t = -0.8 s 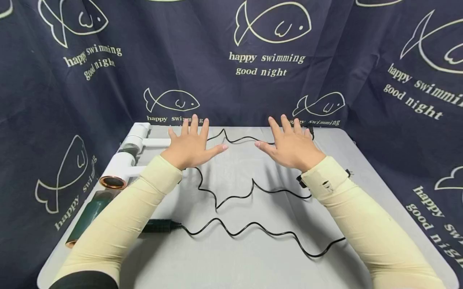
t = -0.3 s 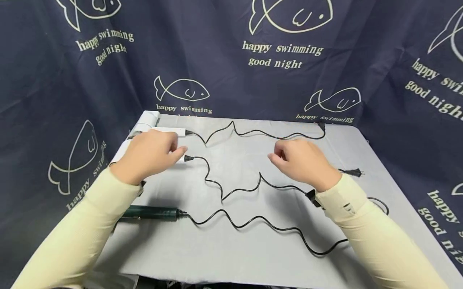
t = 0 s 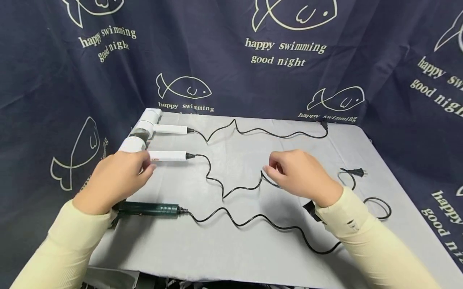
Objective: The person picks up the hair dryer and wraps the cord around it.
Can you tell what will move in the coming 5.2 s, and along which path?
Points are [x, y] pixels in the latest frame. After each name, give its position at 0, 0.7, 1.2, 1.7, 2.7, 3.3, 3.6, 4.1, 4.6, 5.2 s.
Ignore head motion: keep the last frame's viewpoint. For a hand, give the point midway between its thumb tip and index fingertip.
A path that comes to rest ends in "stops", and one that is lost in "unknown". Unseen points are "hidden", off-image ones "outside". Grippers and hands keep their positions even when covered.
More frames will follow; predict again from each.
dark green hair dryer with cord: [124, 209] [126, 207] [123, 207] [116, 192] [197, 108] [221, 114] [221, 115] [201, 101] [179, 88] [209, 106]
left hand: [151, 169] [111, 189] [113, 197] [97, 176] [178, 81] [212, 106] [213, 107] [191, 97] [169, 86] [198, 98]
right hand: [275, 171] [265, 192] [265, 195] [264, 193] [278, 142] [296, 132] [295, 133] [280, 133] [271, 134] [259, 166]

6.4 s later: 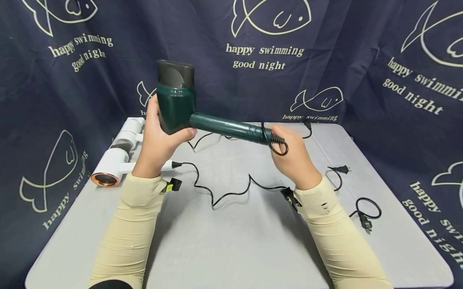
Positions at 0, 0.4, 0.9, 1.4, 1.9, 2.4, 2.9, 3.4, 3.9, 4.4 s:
dark green hair dryer with cord: [194, 120] [182, 110] [174, 107] [176, 111] [179, 114] [179, 115] [175, 112] [167, 106] [179, 113] [196, 126]
left hand: [186, 109] [172, 101] [162, 101] [165, 102] [169, 103] [170, 104] [165, 102] [158, 100] [170, 101] [189, 112]
right hand: [269, 133] [251, 149] [254, 157] [259, 157] [283, 86] [275, 70] [254, 123] [243, 146] [258, 147] [275, 136]

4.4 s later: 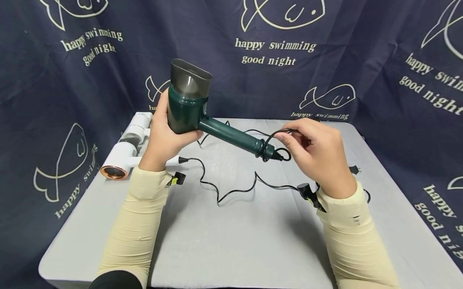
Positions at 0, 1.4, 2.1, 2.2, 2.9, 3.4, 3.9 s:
dark green hair dryer with cord: [203, 122] [186, 107] [196, 116] [199, 119] [202, 127] [193, 114] [174, 102]
left hand: [197, 108] [177, 97] [189, 104] [191, 105] [197, 114] [187, 105] [168, 95]
right hand: [283, 134] [255, 155] [272, 147] [274, 144] [282, 138] [264, 143] [250, 158]

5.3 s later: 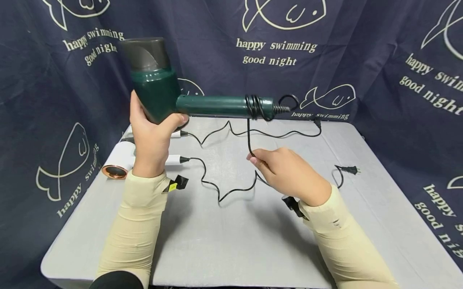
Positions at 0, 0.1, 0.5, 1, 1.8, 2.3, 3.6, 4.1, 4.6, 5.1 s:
dark green hair dryer with cord: [179, 104] [174, 101] [181, 104] [206, 121] [204, 125] [196, 114] [202, 117] [208, 129] [201, 126] [194, 116]
left hand: [175, 98] [170, 96] [175, 96] [198, 109] [200, 112] [191, 105] [193, 105] [201, 113] [196, 112] [188, 104]
right hand: [255, 162] [257, 165] [267, 164] [282, 140] [274, 139] [262, 149] [273, 144] [283, 133] [270, 140] [255, 149]

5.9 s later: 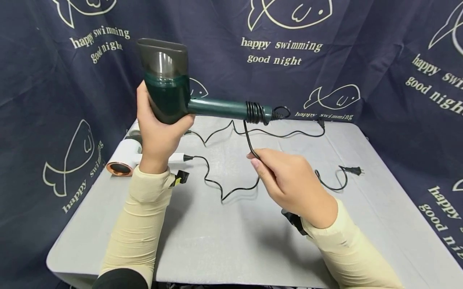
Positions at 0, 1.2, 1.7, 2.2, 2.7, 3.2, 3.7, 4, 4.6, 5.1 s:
dark green hair dryer with cord: [190, 105] [214, 131] [206, 120] [193, 107] [194, 105] [212, 121] [221, 133] [218, 137] [214, 133] [205, 116]
left hand: [181, 93] [208, 114] [202, 107] [186, 98] [185, 95] [203, 106] [215, 118] [214, 119] [209, 117] [201, 105]
right hand: [257, 163] [277, 144] [269, 149] [249, 161] [255, 160] [273, 152] [284, 149] [280, 147] [271, 152] [269, 142]

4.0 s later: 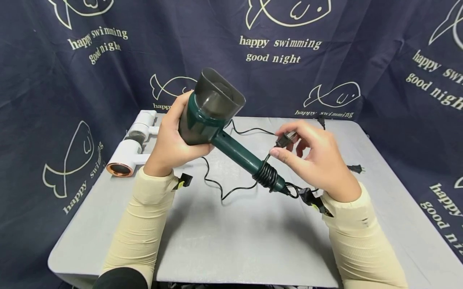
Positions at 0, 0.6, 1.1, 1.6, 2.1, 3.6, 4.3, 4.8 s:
dark green hair dryer with cord: [216, 136] [212, 133] [202, 116] [204, 117] [221, 133] [353, 122] [331, 127] [342, 130]
left hand: [211, 119] [207, 117] [198, 105] [200, 105] [214, 120] [202, 153] [190, 161] [187, 165]
right hand: [279, 146] [269, 151] [267, 141] [287, 147] [254, 165] [353, 140] [337, 139] [345, 144]

